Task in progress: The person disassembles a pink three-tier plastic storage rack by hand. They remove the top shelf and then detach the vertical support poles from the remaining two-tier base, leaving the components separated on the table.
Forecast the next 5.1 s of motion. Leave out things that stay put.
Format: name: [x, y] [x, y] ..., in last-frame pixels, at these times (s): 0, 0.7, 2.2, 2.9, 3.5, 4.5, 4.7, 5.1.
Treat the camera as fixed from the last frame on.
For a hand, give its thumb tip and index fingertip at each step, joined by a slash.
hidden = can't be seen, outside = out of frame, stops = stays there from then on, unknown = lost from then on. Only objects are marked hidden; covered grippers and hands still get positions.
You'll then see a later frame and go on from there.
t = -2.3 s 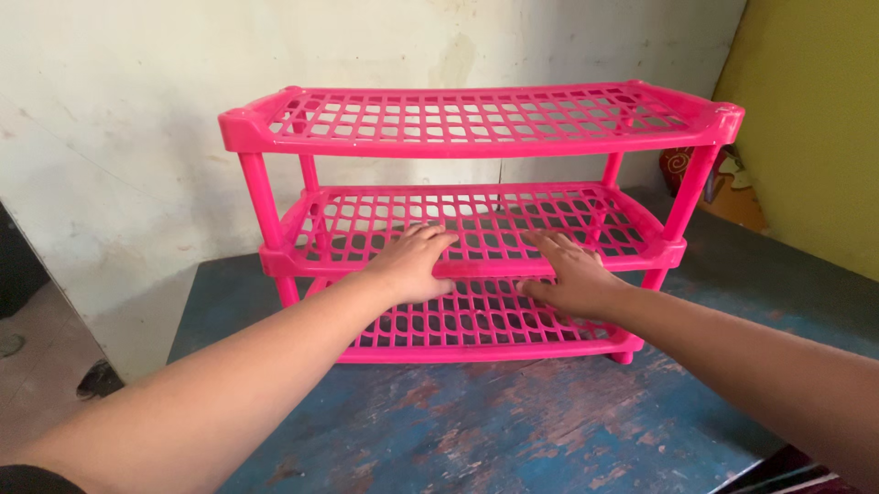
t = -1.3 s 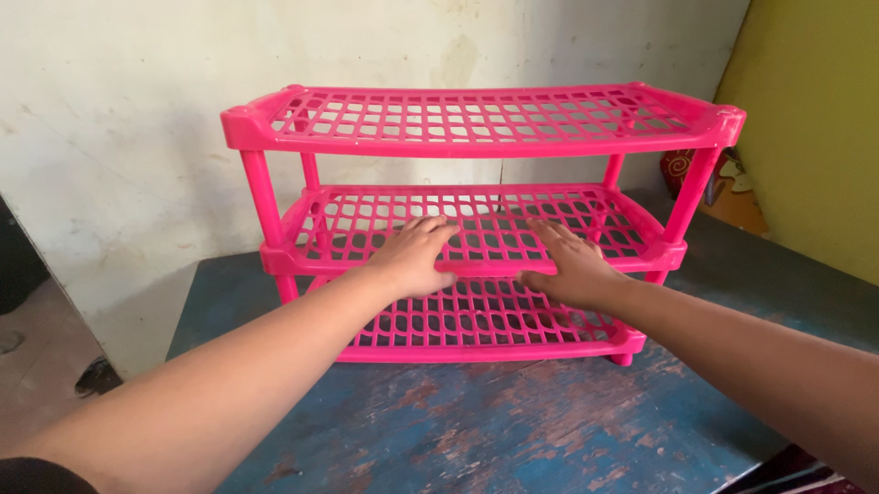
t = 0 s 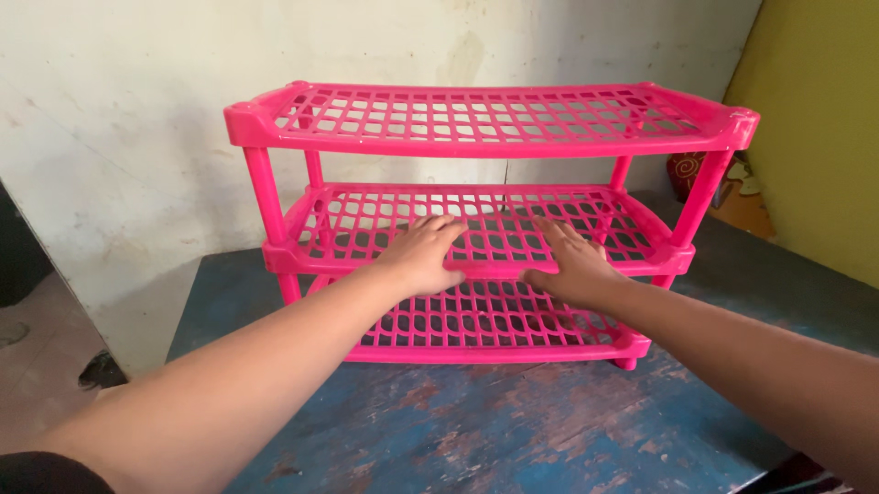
pink lattice shelf tray: [488, 118] [488, 118] [488, 118] [488, 118] [488, 118] [499, 115] stops
left hand: [460, 279]/[463, 222] [467, 289]/[468, 236] [507, 318]/[503, 271] [542, 245]/[549, 210] [641, 184]/[639, 139] [686, 162]/[637, 154] [690, 139]/[638, 136] [684, 155]/[637, 143]
right hand: [523, 279]/[539, 215] [537, 278]/[553, 220] [567, 317]/[582, 266] [613, 235]/[638, 200] [673, 187]/[726, 166] [676, 158]/[679, 161] [672, 158]/[674, 165] [671, 157]/[671, 161]

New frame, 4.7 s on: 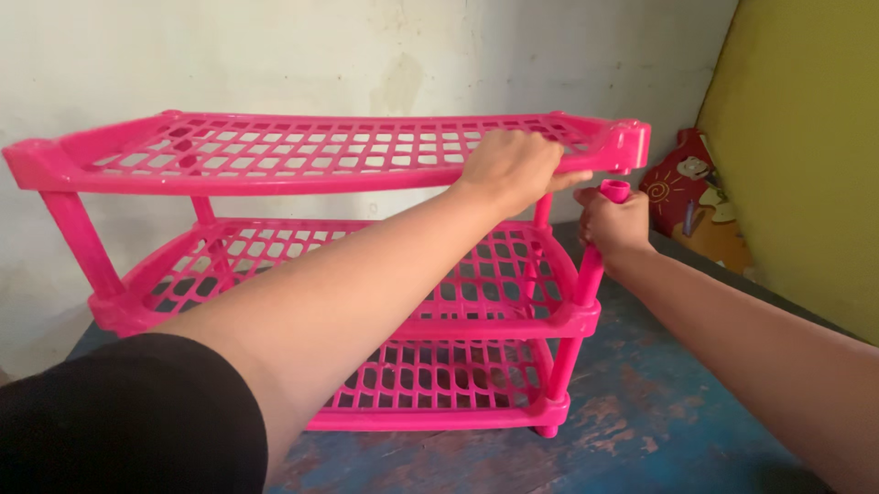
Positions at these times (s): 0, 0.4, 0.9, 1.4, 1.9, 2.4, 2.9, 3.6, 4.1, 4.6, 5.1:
pink lattice shelf tray: [346, 150] [351, 155] [358, 154] [363, 147] [403, 139] [420, 147] [401, 145] [423, 133] [449, 139] [444, 142] [473, 137]
pink plastic rack base with poles: [360, 305] [363, 302] [370, 305] [372, 293] [401, 291] [428, 304] [412, 296] [452, 293] [459, 295] [480, 299] [488, 293]
left hand: [586, 180]/[534, 174] [581, 198]/[534, 182] [576, 202]/[535, 181] [570, 208]/[525, 178] [612, 208]/[556, 159] [604, 207]/[546, 160] [599, 206]/[548, 161] [589, 176]/[523, 161] [610, 199]/[563, 166] [603, 200]/[545, 137] [644, 181]/[599, 140]
right hand: [583, 196]/[584, 205] [582, 196]/[581, 201] [580, 192]/[581, 204] [574, 209]/[576, 207] [559, 218]/[559, 221] [550, 217]/[557, 222] [544, 222]/[550, 224] [543, 220]/[551, 233] [546, 228]/[539, 236] [561, 228]/[558, 234] [579, 226]/[555, 220]

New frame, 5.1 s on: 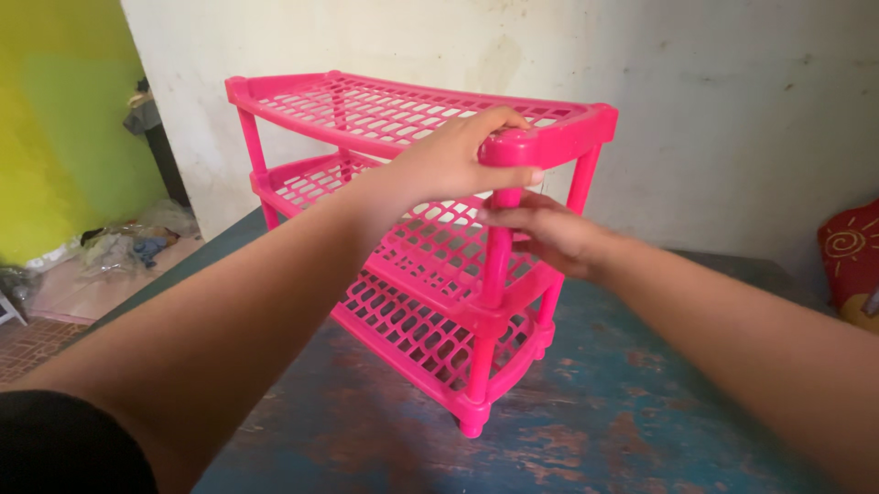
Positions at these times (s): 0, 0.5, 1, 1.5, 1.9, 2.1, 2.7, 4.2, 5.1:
pink lattice shelf tray: [405, 113] [407, 110] [410, 110] [421, 108] [433, 98] stops
pink plastic rack base with poles: [405, 257] [423, 257] [427, 256] [433, 252] [450, 248] stops
left hand: [532, 178]/[525, 132] [584, 149]/[581, 110] [584, 160]/[565, 135] [558, 169]/[558, 135] [561, 165]/[568, 128] [560, 170]/[577, 121] [576, 175]/[573, 145] [559, 164]/[570, 177] [562, 161]/[558, 158]
right hand: [489, 215]/[482, 207] [588, 168]/[605, 157] [580, 160]/[572, 170] [576, 159]/[573, 175] [585, 149]/[575, 161] [581, 153]/[569, 162] [570, 168]/[574, 173] [575, 153]/[568, 151] [566, 150]/[565, 142]

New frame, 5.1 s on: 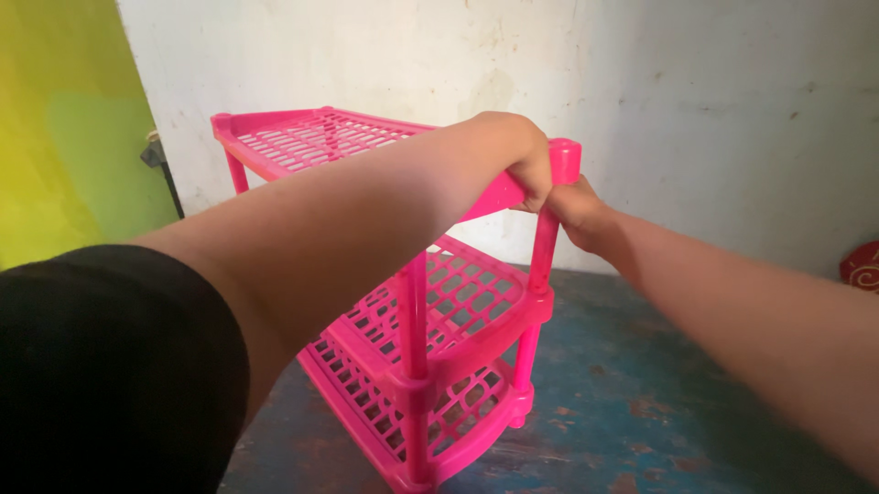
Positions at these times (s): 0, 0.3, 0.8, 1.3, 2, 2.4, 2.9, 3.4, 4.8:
left hand: [509, 204]/[509, 200] [509, 204]/[524, 215] [510, 202]/[511, 198] [504, 202]/[506, 195] [507, 203]/[514, 200] [505, 202]/[504, 190] [508, 206]/[520, 210] [507, 203]/[508, 198] [489, 234]/[492, 179]
right hand: [525, 189]/[525, 179] [523, 186]/[525, 191] [520, 190]/[530, 198] [515, 180]/[529, 193] [527, 181]/[532, 192] [527, 176]/[531, 195] [533, 198]/[526, 193] [522, 189]/[528, 202] [526, 228]/[528, 234]

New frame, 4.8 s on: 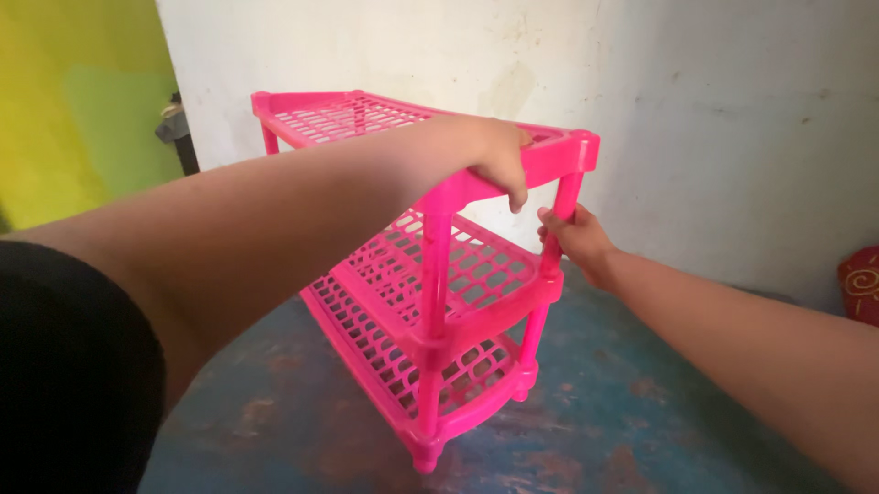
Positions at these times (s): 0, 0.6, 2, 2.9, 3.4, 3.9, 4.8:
pink lattice shelf tray: [391, 122] [370, 129] [362, 129] [364, 126] [365, 124] [364, 124] [371, 126]
pink plastic rack base with poles: [415, 274] [388, 287] [382, 286] [381, 292] [382, 291] [384, 293] [389, 295]
left hand: [513, 212]/[516, 164] [489, 212]/[512, 168] [471, 217]/[496, 174] [470, 215]/[498, 178] [466, 217]/[491, 180] stops
right hand: [543, 211]/[544, 218] [541, 219]/[553, 214] [551, 194]/[543, 198] [541, 187]/[548, 196] [542, 176]/[540, 188] [544, 188]/[544, 197] [541, 198]/[540, 197]

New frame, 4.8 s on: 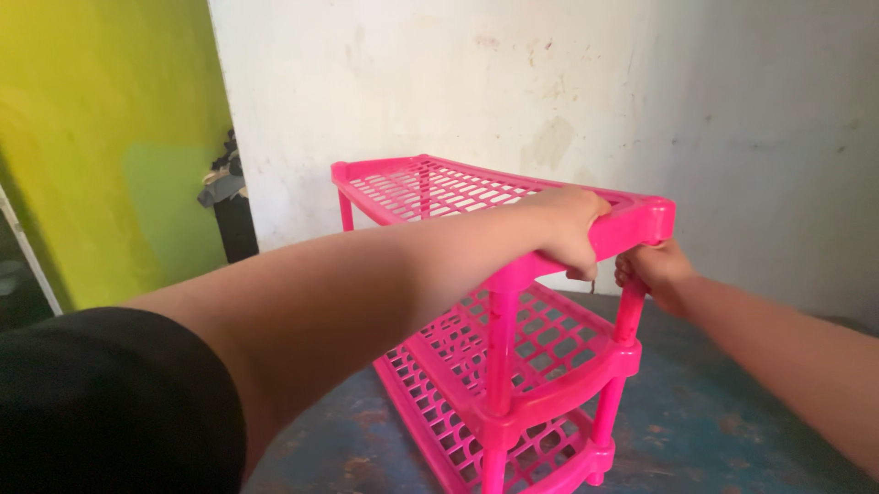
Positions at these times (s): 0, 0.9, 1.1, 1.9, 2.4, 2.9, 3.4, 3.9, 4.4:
pink lattice shelf tray: [471, 195] [458, 180] [461, 184] [468, 197] [501, 208] [520, 209] [478, 200] [474, 198] [630, 218]
pink plastic rack base with poles: [483, 354] [475, 346] [477, 348] [470, 350] [490, 349] [494, 344] [447, 323] [436, 321] [543, 366]
left hand: [575, 278]/[591, 241] [575, 250]/[582, 216] [578, 252]/[584, 217] [597, 213]/[575, 227] [494, 259]/[502, 226] [455, 241]/[464, 219] [442, 232]/[443, 215] [465, 249]/[466, 228] [483, 254]/[500, 221]
right hand: [621, 249]/[622, 248] [604, 249]/[621, 254] [611, 276]/[654, 248] [568, 320]/[575, 302] [627, 315]/[642, 289] [716, 308]/[784, 315] [665, 253]/[629, 274] [568, 250]/[570, 260] [810, 295]/[806, 304]

